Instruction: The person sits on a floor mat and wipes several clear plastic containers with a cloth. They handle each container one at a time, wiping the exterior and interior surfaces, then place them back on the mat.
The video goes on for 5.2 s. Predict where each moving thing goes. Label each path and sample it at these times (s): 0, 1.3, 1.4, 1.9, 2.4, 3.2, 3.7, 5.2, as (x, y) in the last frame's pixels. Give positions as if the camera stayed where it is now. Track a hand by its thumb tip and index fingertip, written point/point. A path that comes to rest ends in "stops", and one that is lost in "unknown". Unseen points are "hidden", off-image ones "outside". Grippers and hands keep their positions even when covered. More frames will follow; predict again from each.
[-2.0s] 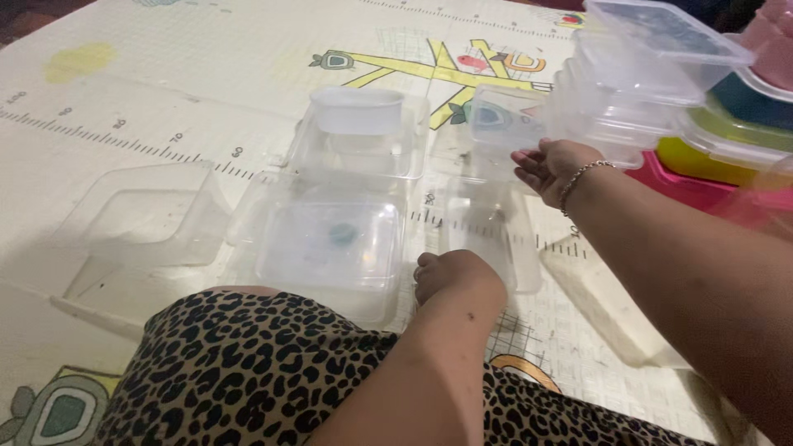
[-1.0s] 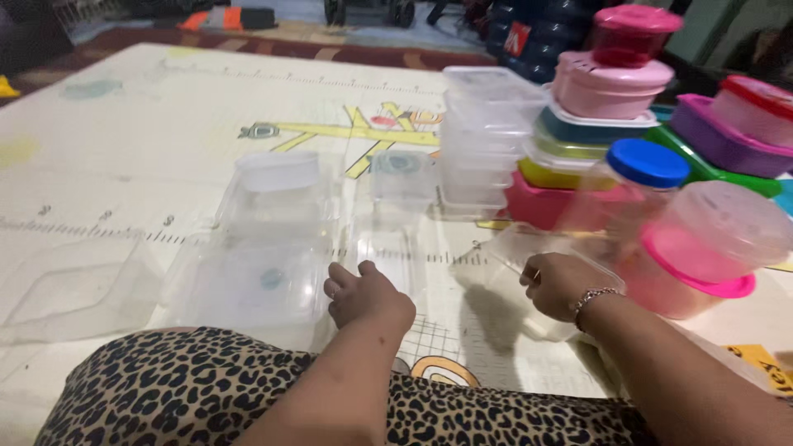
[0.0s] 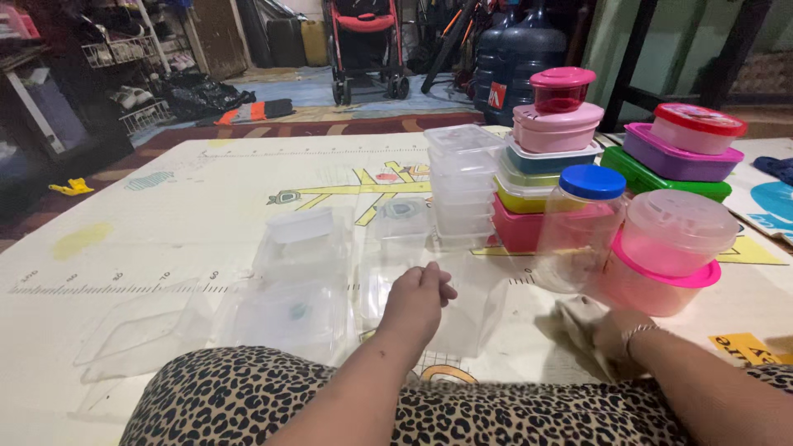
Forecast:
deep clear plastic container: (463, 304) (479, 313) (484, 301) (506, 318) (492, 304) (512, 307) (489, 290) (504, 297)
beige cloth: (587, 327) (531, 317) (537, 308) (554, 281) (519, 267) (510, 227) (506, 253) (531, 272)
left hand: (434, 265)/(449, 283) (472, 246)/(473, 271) (468, 236)/(476, 258) (504, 251)/(497, 265) (489, 226)/(475, 242) (496, 225)/(488, 252) (476, 214)/(470, 243) (492, 207)/(489, 225)
right hand: (584, 334)/(588, 325) (518, 264)/(496, 278) (537, 256)/(506, 266) (507, 221)/(506, 239) (506, 224)/(498, 217) (503, 212)/(488, 219) (499, 224)/(493, 231) (531, 203)/(508, 210)

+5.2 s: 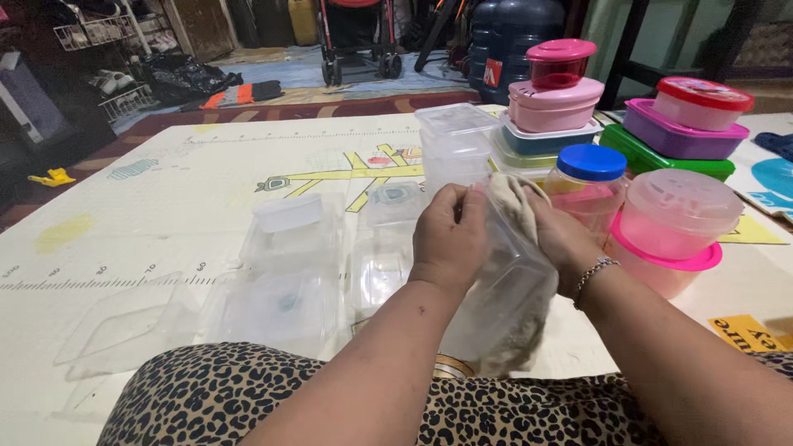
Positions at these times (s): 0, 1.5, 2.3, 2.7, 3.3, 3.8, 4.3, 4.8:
deep clear plastic container: (496, 285) (453, 302) (484, 314) (457, 322) (469, 319) (472, 325) (492, 319) (482, 322)
beige cloth: (523, 260) (446, 277) (543, 320) (512, 315) (471, 325) (464, 374) (500, 327) (478, 349)
left hand: (482, 191)/(479, 210) (423, 290)/(431, 297) (466, 320)/(484, 298) (447, 297)/(412, 292) (440, 292)/(440, 293) (427, 309)/(429, 296) (453, 314)/(455, 299) (433, 300)/(435, 291)
right hand: (524, 185)/(499, 193) (456, 274)/(464, 248) (514, 290)/(524, 278) (501, 295)/(522, 279) (460, 289)/(474, 293) (443, 360)/(444, 357) (474, 341)/(483, 317) (440, 388)/(445, 336)

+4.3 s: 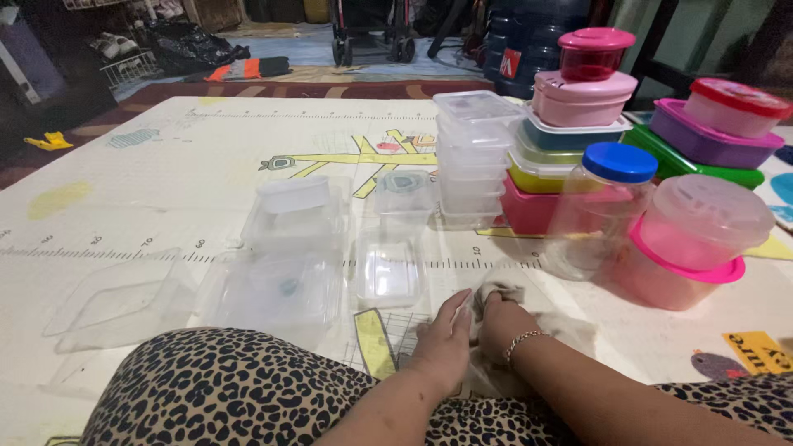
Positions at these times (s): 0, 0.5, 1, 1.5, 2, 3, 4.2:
deep clear plastic container: (502, 316) (493, 319) (485, 300) (491, 306) (487, 304) (471, 296) (466, 285)
beige cloth: (508, 325) (487, 347) (453, 299) (465, 329) (474, 329) (459, 317) (467, 336)
left hand: (465, 310)/(466, 293) (445, 294)/(445, 284) (471, 290)/(415, 300) (450, 278)/(412, 309) (468, 282)/(424, 301) (471, 292)/(416, 298) (483, 292)/(417, 277)
right hand: (480, 337)/(490, 313) (447, 384)/(452, 330) (433, 351)/(447, 313) (444, 389)/(448, 335) (460, 373)/(470, 331) (436, 329)/(435, 322) (446, 354)/(449, 323)

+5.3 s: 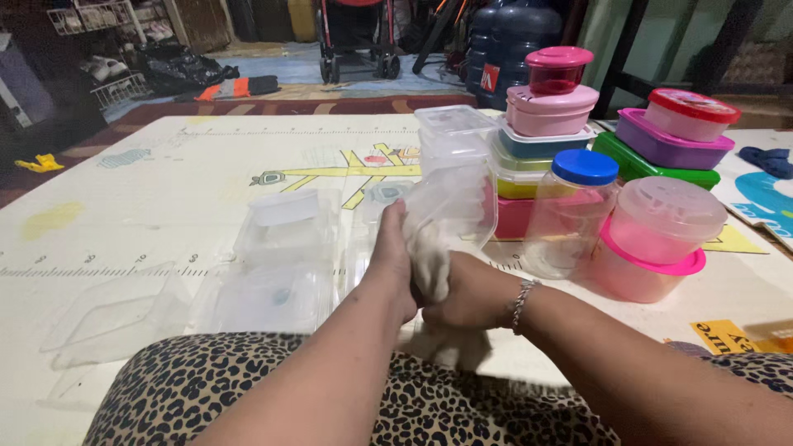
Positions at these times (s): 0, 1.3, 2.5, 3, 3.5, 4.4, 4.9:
deep clear plastic container: (452, 221) (479, 239) (431, 274) (449, 271) (438, 290) stops
beige cloth: (436, 285) (492, 324) (546, 288) (539, 303) (539, 303) (538, 325) (531, 328)
left hand: (401, 199)/(437, 231) (443, 214)/(432, 237) (375, 241)/(384, 293) (387, 250)/(414, 296) (264, 269)/(252, 297) (247, 290)/(224, 307) (254, 286)/(227, 298)
right hand: (430, 312)/(415, 279) (449, 237)/(451, 230) (536, 264)/(554, 234) (486, 271)/(477, 277) (496, 270)/(499, 269) (550, 325)/(563, 309) (537, 338)/(554, 305)

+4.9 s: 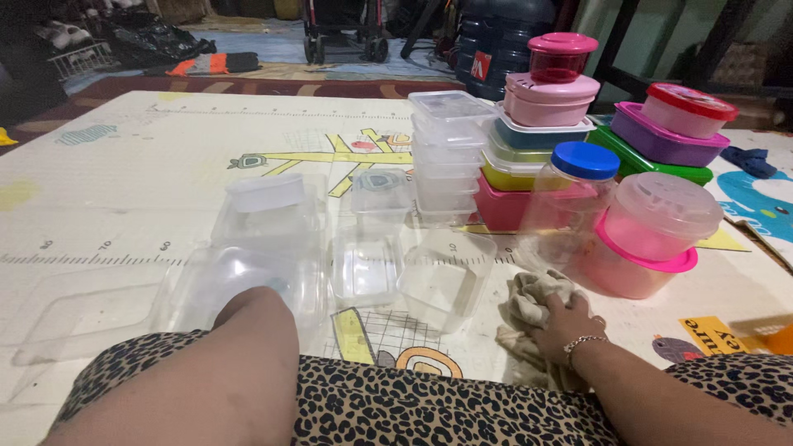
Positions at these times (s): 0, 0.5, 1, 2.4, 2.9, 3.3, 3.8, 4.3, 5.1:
clear rectangular plastic lid: (248, 292) (267, 231) (488, 227) (472, 240) (477, 235) (499, 233) (503, 216) (485, 212) (485, 238)
beige cloth: (538, 325) (565, 270) (544, 254) (493, 227) (505, 215) (573, 227) (599, 218) (495, 192) (521, 229)
left hand: (239, 275)/(208, 287) (309, 231)/(277, 229) (503, 221)/(495, 184) (438, 159)/(498, 188) (462, 154)/(515, 174) (449, 159)/(502, 166) (449, 189)/(391, 165) (438, 121)/(509, 133) (457, 159)/(525, 193)
right hand: (532, 331)/(549, 298) (586, 213)/(573, 243) (518, 186)/(508, 188) (480, 165)/(508, 165) (487, 155)/(509, 156) (546, 139)/(530, 172) (542, 160)/(533, 168) (462, 148)/(461, 126) (506, 178)/(507, 195)

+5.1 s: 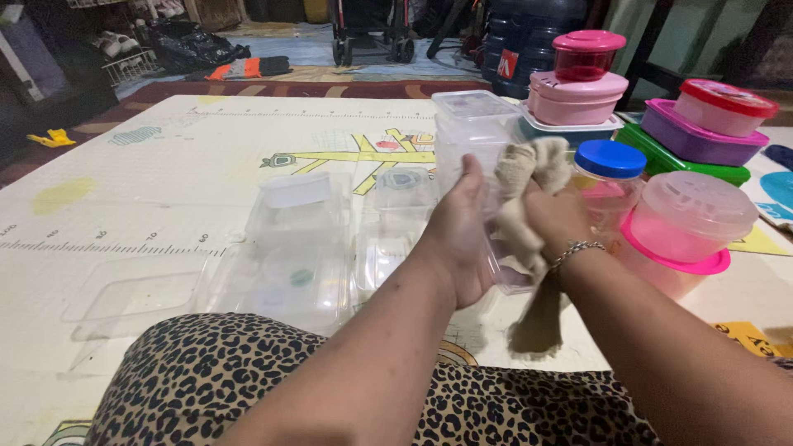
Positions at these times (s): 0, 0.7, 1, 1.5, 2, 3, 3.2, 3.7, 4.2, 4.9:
deep clear plastic container: (469, 296) (469, 296) (469, 296) (469, 296) (469, 296) (462, 259) (466, 248) (482, 283) (511, 343) outside
clear rectangular plastic lid: (493, 229) (498, 225) (480, 227) (447, 260) (452, 262) (465, 284) (464, 282) (465, 286) (465, 296) (488, 324)
beige cloth: (530, 223) (555, 225) (566, 246) (581, 302) stops
left hand: (467, 154)/(535, 188) (461, 157)/(483, 173) (432, 182)/(443, 182) (403, 253)/(384, 252) (417, 264)/(403, 260) (471, 293)/(423, 265) (472, 294)/(423, 262) (470, 317)/(420, 271) (458, 344)/(410, 303) (445, 277)/(429, 301)
right hand: (518, 174)/(519, 191) (551, 182)/(550, 189) (565, 221)/(571, 213) (523, 254)/(523, 271) (476, 276)/(492, 271) (481, 287)/(505, 257) (479, 288)/(505, 257) (478, 295)/(508, 257) (474, 317)/(524, 261) (551, 255)/(507, 265)

